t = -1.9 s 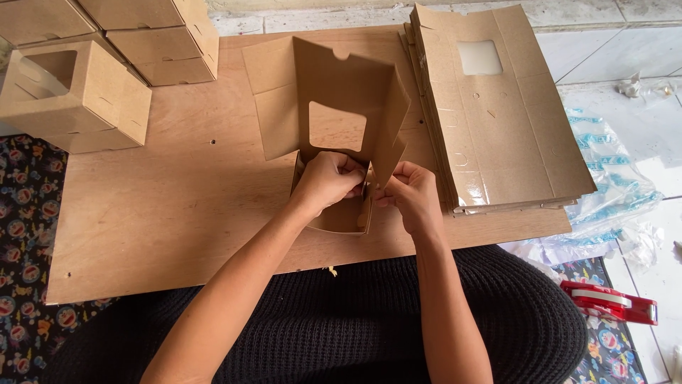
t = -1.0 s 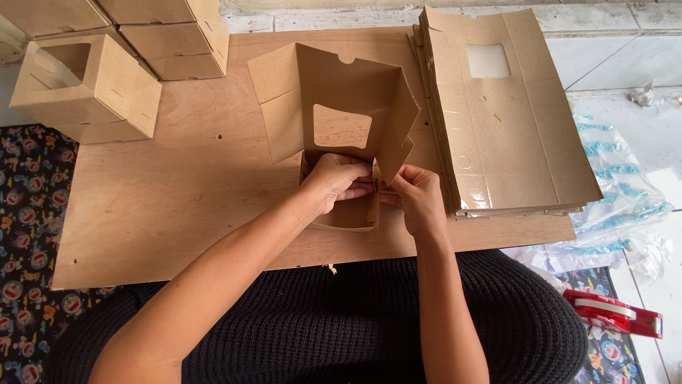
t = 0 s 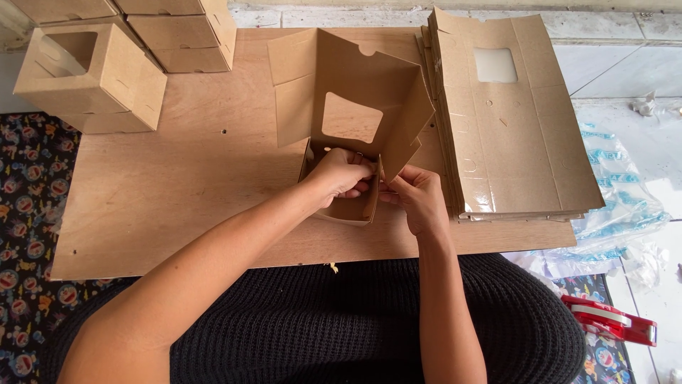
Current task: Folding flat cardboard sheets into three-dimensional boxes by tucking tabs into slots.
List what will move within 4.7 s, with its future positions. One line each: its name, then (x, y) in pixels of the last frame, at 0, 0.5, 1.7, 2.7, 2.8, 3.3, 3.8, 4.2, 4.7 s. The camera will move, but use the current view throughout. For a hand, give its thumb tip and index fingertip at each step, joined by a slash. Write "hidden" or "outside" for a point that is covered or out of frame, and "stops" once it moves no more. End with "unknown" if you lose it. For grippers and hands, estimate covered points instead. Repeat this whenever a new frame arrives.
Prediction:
brown cardboard box with window: (350, 139) (350, 141) (344, 140) (340, 143) (332, 153) (338, 155) (325, 168) (334, 162) (355, 156)
left hand: (373, 170)/(370, 169) (372, 172)/(374, 169) (374, 167)/(362, 182) (282, 140)/(255, 103) (287, 127)/(245, 82) (291, 140)/(291, 140) (284, 140)/(295, 129) (283, 139)/(294, 128) (304, 148)/(305, 148)
right hand: (379, 171)/(381, 176) (381, 169)/(383, 177) (377, 171)/(370, 174) (394, 170)/(396, 139) (397, 174)/(390, 169) (304, 95)/(292, 46) (307, 117)/(296, 104) (342, 94)/(328, 75) (327, 159)/(329, 141)

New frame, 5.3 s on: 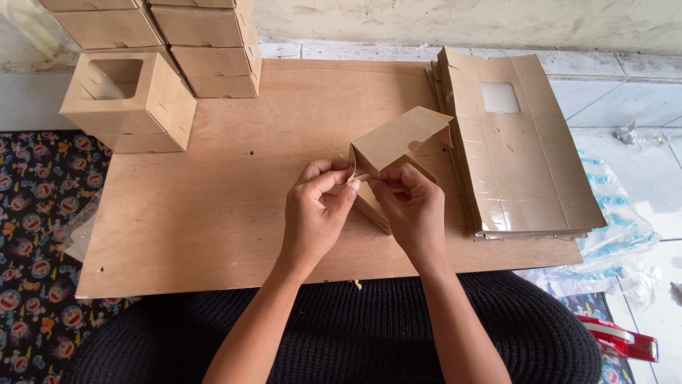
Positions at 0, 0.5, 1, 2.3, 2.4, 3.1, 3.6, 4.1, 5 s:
brown cardboard box with window: (394, 165) (396, 163) (398, 174) (386, 194) (387, 193) (387, 188) (388, 197) (385, 195) (381, 186)
left hand: (356, 183)/(359, 174) (362, 181)/(365, 175) (351, 177)/(356, 172) (337, 167)/(338, 170) (341, 166)/(338, 161) (347, 159)/(348, 143) (346, 167)/(349, 151) (415, 211)/(406, 210) (404, 212)/(416, 203)
right hand: (372, 185)/(377, 183) (370, 190)/(367, 184) (366, 188)/(359, 188) (381, 178)/(383, 169) (355, 173)/(355, 178) (362, 185)/(361, 177) (430, 222)/(463, 214) (434, 208)/(435, 199) (418, 206)/(417, 208)

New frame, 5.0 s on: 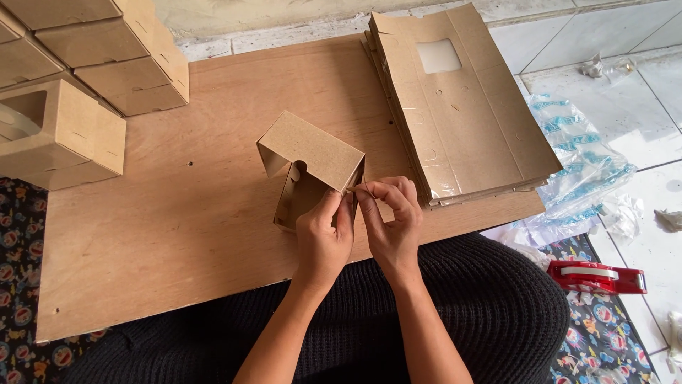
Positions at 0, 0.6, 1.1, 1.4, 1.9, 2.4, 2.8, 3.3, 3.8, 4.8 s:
brown cardboard box with window: (315, 176) (323, 170) (328, 177) (326, 174) (322, 191) (321, 186) (320, 189) (330, 177) (326, 180) (322, 195)
left hand: (347, 198)/(355, 186) (350, 203)/(349, 176) (355, 206)/(366, 186) (343, 202)/(349, 202) (351, 200)/(349, 202) (349, 198)/(351, 207) (351, 204)/(354, 220) (352, 206)/(352, 205) stops
right hand: (357, 190)/(356, 191) (360, 196)/(359, 203) (360, 199)/(361, 205) (365, 199)/(364, 201) (362, 202)/(364, 202) (365, 201)/(368, 201) (366, 203)/(369, 213) (365, 205)/(371, 218) (361, 205)/(367, 209) (353, 217)/(371, 186)

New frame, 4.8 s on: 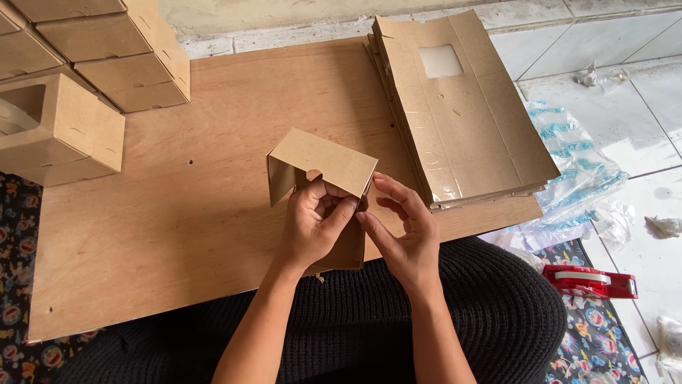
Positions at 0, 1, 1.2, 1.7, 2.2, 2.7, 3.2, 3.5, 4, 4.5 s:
brown cardboard box with window: (325, 192) (336, 196) (337, 200) (331, 199) (342, 189) (335, 198) (340, 197) (343, 200) (343, 202) (335, 196)
left hand: (361, 201)/(358, 199) (340, 213)/(365, 192) (302, 248)/(296, 237) (292, 183)/(284, 153) (302, 198)/(301, 162) (292, 187)/(296, 167) (296, 188)/(300, 171) (296, 184)/(302, 171) (293, 192)/(310, 164) (291, 245)/(287, 171)
right hand: (356, 214)/(375, 184) (378, 186)/(379, 173) (380, 180)/(378, 167) (353, 203)/(366, 170) (376, 180)/(379, 192) (373, 189)/(374, 196) (372, 178)/(372, 180) (370, 175)/(364, 164) (370, 191)/(367, 165) (398, 204)/(390, 165)

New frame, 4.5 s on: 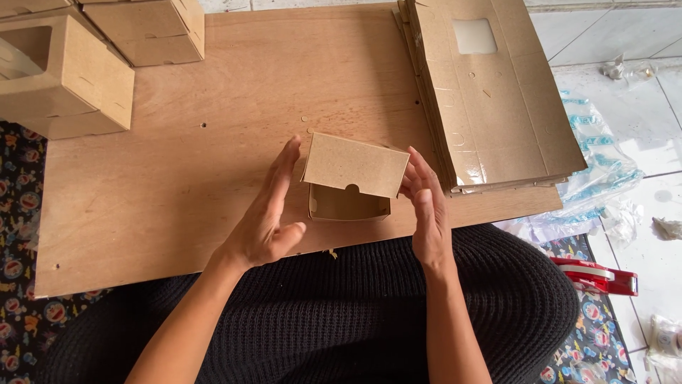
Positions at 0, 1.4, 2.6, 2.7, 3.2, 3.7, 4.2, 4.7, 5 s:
brown cardboard box with window: (353, 177) (351, 177) (363, 168) (364, 166) (361, 164) (359, 161) (360, 158) (362, 155) (365, 153)
left hand: (302, 224)/(304, 147) (325, 213)/(315, 151) (335, 210)/(319, 167) (336, 207)/(322, 188) (327, 203)/(326, 196) (328, 188)/(330, 190) (321, 177)/(328, 182) (331, 183)/(327, 167) (332, 178)/(326, 165)
right hand: (421, 190)/(412, 148) (392, 214)/(391, 173) (363, 210)/(392, 158) (362, 207)/(395, 158) (357, 207)/(384, 160) (374, 198)/(381, 159) (361, 193)/(387, 155) (357, 181)/(389, 144) (363, 171)/(399, 137)

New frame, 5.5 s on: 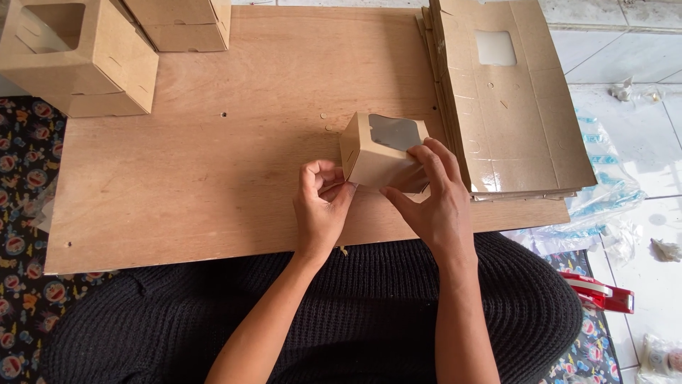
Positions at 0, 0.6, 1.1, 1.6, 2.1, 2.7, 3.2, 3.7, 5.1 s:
brown cardboard box with window: (384, 153) (372, 154) (378, 155) (364, 169) (367, 184) (367, 187) (370, 188) (374, 198) (348, 149)
left hand: (356, 181)/(332, 167) (356, 166)/(337, 174) (356, 172)/(332, 163) (339, 179)/(320, 151) (351, 194)/(336, 139) (356, 194)/(334, 140) (357, 191)/(335, 141) (368, 206)/(352, 162) (350, 113)/(329, 109)
right hand: (384, 192)/(410, 150) (391, 194)/(394, 162) (399, 177)/(407, 153) (385, 196)/(406, 167) (384, 192)/(400, 138) (368, 201)/(388, 153) (371, 198)/(389, 154) (362, 227)/(391, 163) (375, 130)/(384, 104)

